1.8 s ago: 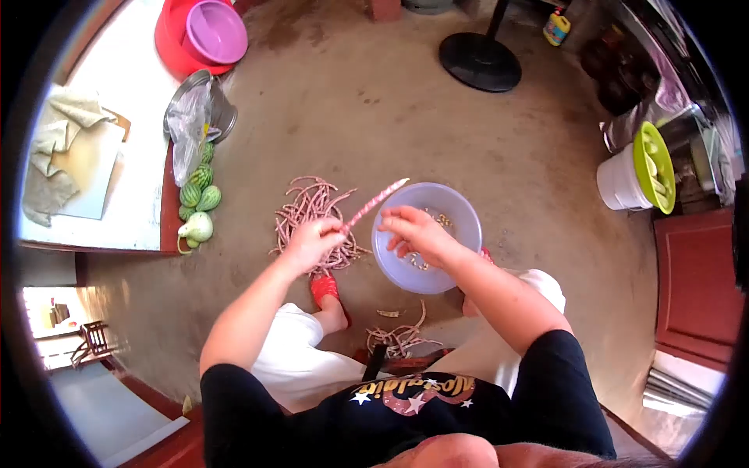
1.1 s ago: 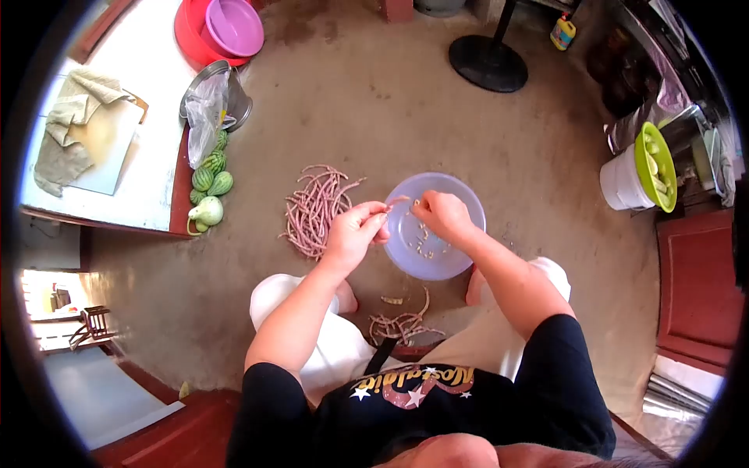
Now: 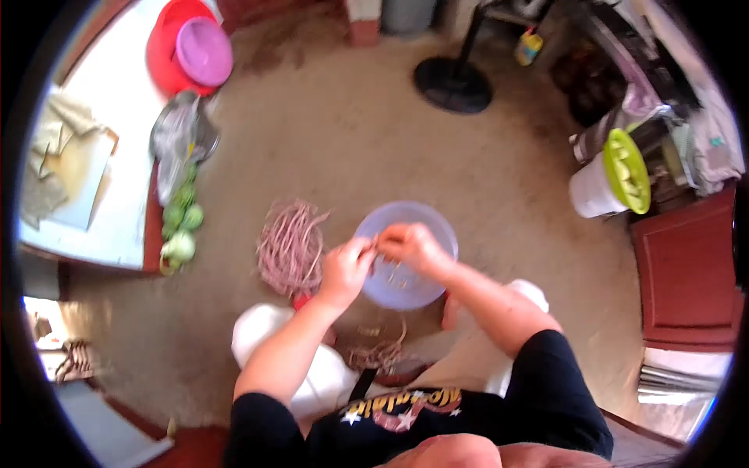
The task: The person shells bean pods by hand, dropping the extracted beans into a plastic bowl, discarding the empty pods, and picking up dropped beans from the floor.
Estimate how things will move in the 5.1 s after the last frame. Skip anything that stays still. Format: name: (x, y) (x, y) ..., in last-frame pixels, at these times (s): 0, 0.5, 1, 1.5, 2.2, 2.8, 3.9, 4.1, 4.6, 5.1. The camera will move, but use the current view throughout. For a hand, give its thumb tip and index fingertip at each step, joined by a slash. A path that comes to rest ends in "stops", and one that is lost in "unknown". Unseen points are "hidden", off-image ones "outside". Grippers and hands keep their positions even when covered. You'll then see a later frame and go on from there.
long pink bean pod: (376, 243) (374, 249) (382, 236) (406, 253) (371, 255) (417, 264) (406, 269) (402, 274) (352, 325) (352, 325)
left hand: (374, 251)/(371, 249) (377, 257)/(374, 256) (360, 230)/(361, 231) (371, 231)/(373, 230) (353, 221)/(356, 216) (397, 270)/(392, 266) (386, 282)/(381, 279) (382, 281)/(379, 279) (361, 349)/(365, 325) (342, 302)/(340, 275)
right hand: (381, 245)/(380, 248) (383, 251)/(384, 253) (398, 224)/(397, 227) (430, 248)/(435, 247) (435, 265)/(439, 263) (432, 248)/(430, 245) (389, 284)/(389, 283) (398, 282)/(398, 280) (404, 329)/(405, 331) (410, 359)/(410, 358)

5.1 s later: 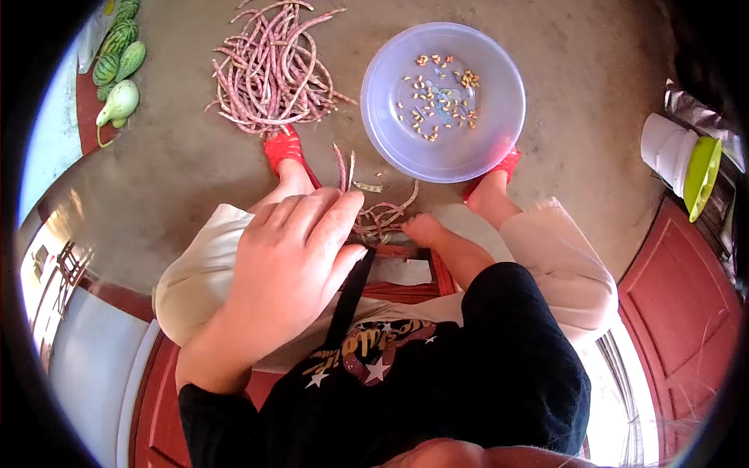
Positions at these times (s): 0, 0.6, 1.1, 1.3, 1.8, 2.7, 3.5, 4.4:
long pink bean pod: hidden hidden hidden hidden (264, 101) (447, 172) (539, 146) (527, 152)
left hand: (352, 253)/(354, 197) (364, 262)/(361, 212) (341, 318)/(355, 278) (291, 308)/(294, 265) (260, 310)/(253, 276) (455, 183)/(471, 184) (529, 147)/(535, 129) (520, 158)/(521, 147)
right hand: (412, 232)/(412, 229) (377, 183)/(377, 175) (381, 140)/(376, 137) (286, 98)/(289, 98) (262, 99)/(270, 100) (518, 236)/(524, 199) (557, 153)/(541, 153) (540, 163)/(530, 156)

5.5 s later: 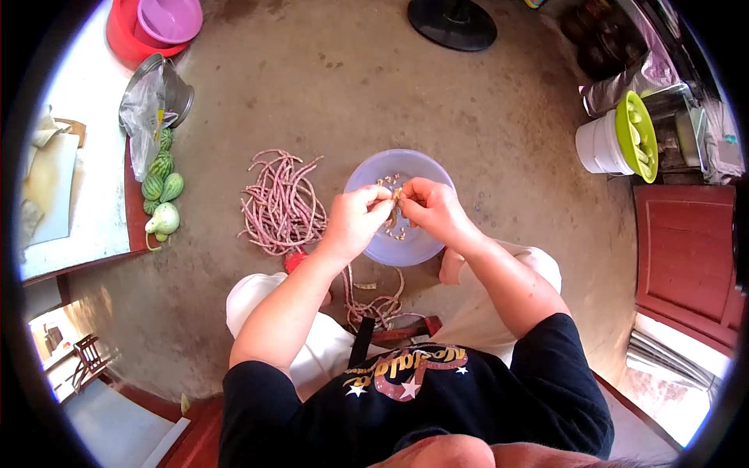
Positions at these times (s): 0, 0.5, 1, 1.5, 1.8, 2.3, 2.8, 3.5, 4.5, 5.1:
long pink bean pod: (394, 205) (395, 191) (400, 199) (353, 185) (386, 201) (389, 201) (406, 224) (395, 224) (370, 278) (370, 278)
left hand: (390, 204)/(393, 199) (374, 185)/(379, 178) (358, 182)/(363, 179) (317, 163)/(323, 156) (372, 203)/(383, 190) (380, 212)/(373, 205) (388, 214)/(389, 211) (398, 232)/(391, 231) (354, 335)/(361, 318) (271, 288)/(257, 251)
right hand: (402, 202)/(406, 207) (426, 190)/(426, 187) (455, 211)/(457, 208) (461, 231)/(463, 231) (449, 233)/(453, 228) (425, 232)/(427, 230) (434, 232)/(434, 232) (403, 232)/(406, 232) (376, 318)/(372, 310) (352, 259)/(352, 255)

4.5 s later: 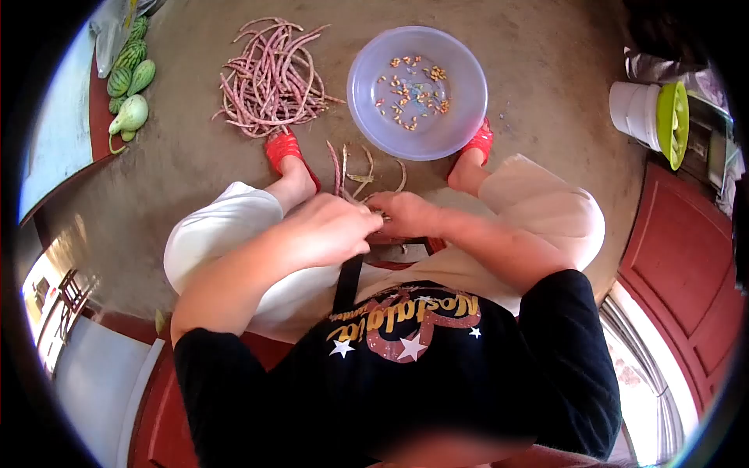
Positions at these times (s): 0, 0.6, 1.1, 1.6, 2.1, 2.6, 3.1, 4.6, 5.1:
pink bean pod with green tip: hidden hidden hidden hidden hidden hidden hidden (341, 29) (503, 44)
left hand: (356, 246)/(367, 222) (243, 173)/(226, 112) (260, 168)/(241, 108) (269, 162)/(248, 106) (303, 204)/(298, 140) (268, 213)/(273, 168) (254, 183)/(253, 139) (363, 86)/(348, 90) (432, 1)/(436, 16)
right hand: (380, 222)/(375, 210) (349, 146)/(349, 142) (349, 153)/(348, 151) (347, 152)/(348, 149) (334, 166)/(330, 160) (281, 90)/(282, 88) (268, 71)/(268, 67) outside (480, 42)/(478, 32)

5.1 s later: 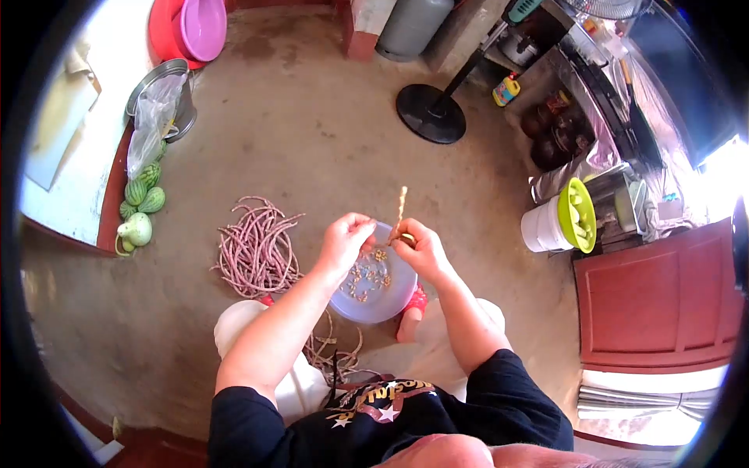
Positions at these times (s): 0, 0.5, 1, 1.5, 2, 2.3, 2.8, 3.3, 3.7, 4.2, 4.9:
thin pale bean pod: (400, 213) (388, 230) (382, 230) (391, 244) (385, 249) (384, 247) (391, 247) (390, 247) (386, 251) (374, 257) (266, 213)
pink bean pod with green tip: (406, 239) (394, 249) (410, 237) (411, 244) (404, 245) (402, 245) (412, 240) (404, 245) (408, 248) hidden hidden
left hand: (373, 223)/(375, 230) (389, 221)/(395, 216) (377, 235)/(377, 232) (389, 249)/(388, 243) (384, 253)/(385, 247) (382, 250)/(383, 245) (385, 248)/(391, 247) (385, 250)/(384, 249) (372, 245)/(375, 244) (359, 237)/(363, 238) (275, 188)/(280, 184)
right hand: (395, 240)/(394, 235) (389, 254)/(389, 245) (394, 241)/(394, 236) (396, 246)/(394, 245) (392, 248)/(389, 249) (390, 250)/(388, 251) (398, 247)/(398, 249) (396, 251)/(396, 251) (405, 254)/(404, 249) (400, 267)/(403, 264) (401, 279)/(403, 278)

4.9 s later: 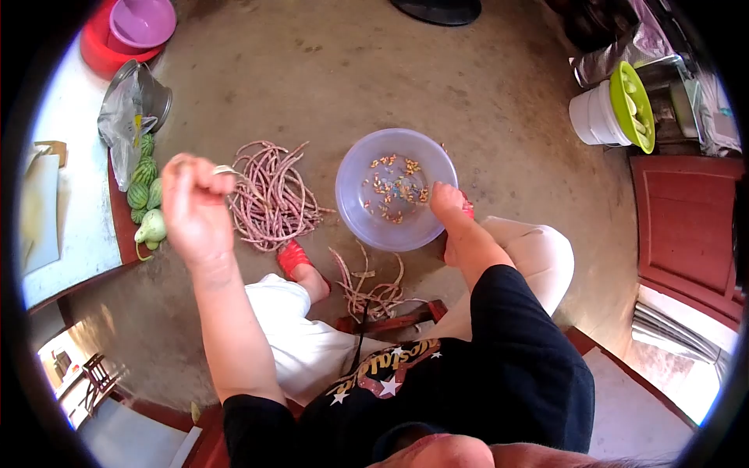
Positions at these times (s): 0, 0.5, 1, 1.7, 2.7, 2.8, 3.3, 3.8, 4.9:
thin pale bean pod: (232, 173) (336, 202) (313, 240) (340, 279) hidden hidden hidden hidden hidden
pink bean pod with green tip: hidden (354, 183) (340, 233) (385, 264) (371, 217) (371, 218) (382, 221) (366, 215) (380, 218)
left hand: (183, 165)/(189, 157) (339, 226)/(340, 204) (296, 202)/(304, 216) (325, 245)/(327, 254) (367, 230)/(369, 229) (372, 227)/(374, 226) (381, 230)/(380, 231) (364, 213)/(366, 212) (378, 227)/(377, 225)
right hand: (434, 193)/(437, 190) (346, 203)/(346, 195) (327, 239)/(337, 250) (382, 271)/(385, 271) (377, 225)/(379, 231) (382, 227)/(383, 232) (385, 222)/(388, 225) (381, 229)/(383, 233) (384, 218)/(386, 222)

